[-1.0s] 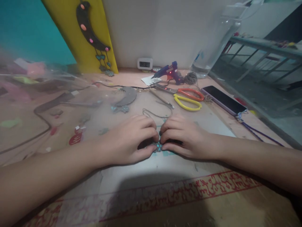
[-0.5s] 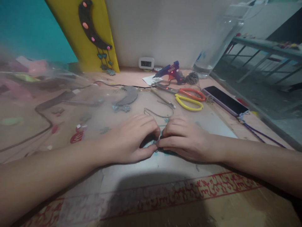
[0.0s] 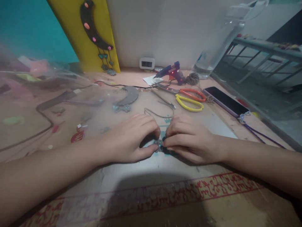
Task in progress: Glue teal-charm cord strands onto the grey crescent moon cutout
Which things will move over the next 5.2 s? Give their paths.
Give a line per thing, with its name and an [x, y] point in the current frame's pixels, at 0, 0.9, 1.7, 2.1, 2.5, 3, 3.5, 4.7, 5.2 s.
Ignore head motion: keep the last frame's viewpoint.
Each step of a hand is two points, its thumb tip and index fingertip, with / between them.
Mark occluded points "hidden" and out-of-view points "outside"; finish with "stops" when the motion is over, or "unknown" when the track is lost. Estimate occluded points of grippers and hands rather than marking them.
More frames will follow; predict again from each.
cord strand with teal charms: [159, 145] [160, 144] [159, 129] [160, 130] [160, 128] [160, 127] [160, 128] [158, 122] [148, 133]
left hand: [156, 146]/[156, 140] [153, 150]/[167, 144] [161, 135]/[157, 134] [159, 134]/[155, 134] [158, 130]/[153, 131] [157, 129]/[154, 132] [153, 126]/[154, 131] [159, 127]/[154, 129] [147, 113]/[150, 114]
right hand: [169, 149]/[164, 149] [173, 123]/[173, 130] [161, 128]/[166, 133] [161, 128]/[166, 133] [163, 129]/[162, 130] [164, 126]/[164, 129] [165, 125]/[166, 128] [179, 99]/[174, 101] [167, 118]/[164, 115]

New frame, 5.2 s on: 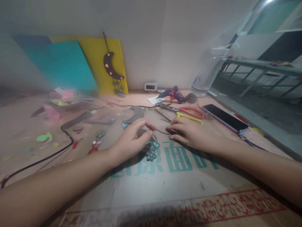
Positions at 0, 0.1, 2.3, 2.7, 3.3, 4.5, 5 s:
cord strand with teal charms: [153, 149] [153, 150] [131, 123] [137, 125] [138, 127] [129, 121] [129, 120]
scissors with yellow and orange handles: [184, 112] [184, 112] [223, 95] [214, 105] [201, 121] hidden [194, 113]
length of grey cord: [163, 132] [162, 132] [139, 84] [142, 88] [144, 92] [150, 128] [151, 127]
left hand: [152, 131]/[154, 132] [152, 130]/[154, 131] [142, 94]/[142, 74] [148, 100]/[144, 80] [149, 110]/[148, 87] [141, 101]/[143, 92] [141, 98]/[143, 90]
right hand: [169, 135]/[167, 131] [170, 132]/[168, 132] [212, 96]/[196, 93] unknown

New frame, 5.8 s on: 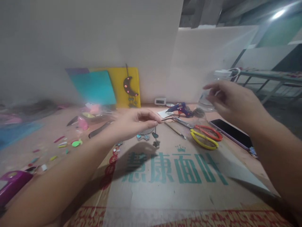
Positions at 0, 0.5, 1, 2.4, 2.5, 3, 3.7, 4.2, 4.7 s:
grey crescent moon cutout: [149, 130] [149, 130] [149, 130] [149, 130] [148, 130] [154, 114] [179, 117] [171, 147] [173, 135]
cord strand with teal charms: [156, 139] [162, 143] [171, 148] [177, 144] stops
cord strand with teal charms: [143, 137] [143, 137] [143, 137] [143, 137] [143, 137] [144, 136] [155, 150] stops
left hand: [159, 123]/[160, 124] [167, 130]/[170, 133] [148, 130]/[143, 130] [135, 124]/[135, 124] [142, 127]/[139, 128] [152, 121]/[147, 122] [145, 132]/[147, 133] [122, 128]/[127, 126] [128, 122]/[128, 122]
right hand: [208, 98]/[202, 91] [161, 139]/[159, 140] [173, 133]/[175, 138] [176, 121]/[177, 123] [176, 122]/[176, 124] [173, 121]/[171, 122] [177, 115]/[179, 121] [168, 138]/[173, 137] [170, 130]/[174, 128]

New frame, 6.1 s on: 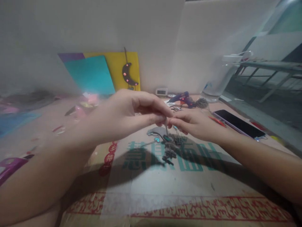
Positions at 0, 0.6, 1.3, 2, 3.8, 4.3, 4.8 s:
grey crescent moon cutout: [168, 137] [168, 137] [169, 146] [170, 145] [171, 136] stops
cord strand with teal charms: [168, 150] [171, 154] [178, 170] [178, 173] [171, 157] [171, 155] [172, 154]
left hand: [165, 117]/[167, 118] [169, 124]/[174, 126] [165, 138]/[166, 142] [165, 144]/[164, 147] [161, 129]/[160, 133] [165, 127]/[168, 130] [168, 124]/[167, 127]
right hand: [168, 122]/[168, 130] [168, 142]/[169, 145] [173, 144]/[173, 144] [174, 147]/[180, 153] unknown

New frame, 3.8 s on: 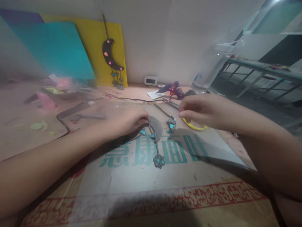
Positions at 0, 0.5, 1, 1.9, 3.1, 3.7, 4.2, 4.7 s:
cord strand with teal charms: [143, 132] [139, 129] [133, 124] stops
cord strand with teal charms: [157, 149] [157, 148] [157, 147] [162, 149] [165, 154] [170, 148] [167, 152] [165, 155]
left hand: [148, 121]/[147, 125] [152, 119]/[155, 122] [155, 115]/[154, 118] [160, 107]/[149, 110] [153, 125]/[151, 126] [154, 125]/[151, 125] [154, 129]/[155, 130] [154, 129]/[156, 129]

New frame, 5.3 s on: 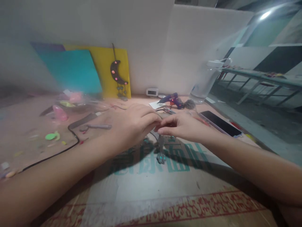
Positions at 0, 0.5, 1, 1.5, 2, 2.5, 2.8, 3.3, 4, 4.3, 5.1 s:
cord strand with teal charms: [161, 147] [156, 118] [157, 118] [166, 136] [167, 134] [169, 136] [171, 133] [173, 137] [159, 156] [159, 156] [164, 161]
left hand: [159, 123]/[159, 124] [153, 98]/[157, 100] [160, 102]/[164, 107] [172, 132]/[172, 128] [164, 129]/[173, 130] [165, 153]/[177, 145] [165, 153]/[174, 138] [176, 164]/[182, 150] [154, 136]/[153, 133] [159, 132]/[160, 135] [156, 130]/[155, 133]
right hand: [156, 131]/[157, 134] [152, 97]/[152, 109] [155, 93]/[151, 102] [164, 114]/[164, 122] [168, 109]/[164, 117] [169, 112]/[166, 117] [170, 109]/[166, 117] [169, 120]/[169, 128] [158, 134]/[159, 141] [157, 135]/[158, 141] [173, 181]/[174, 183]

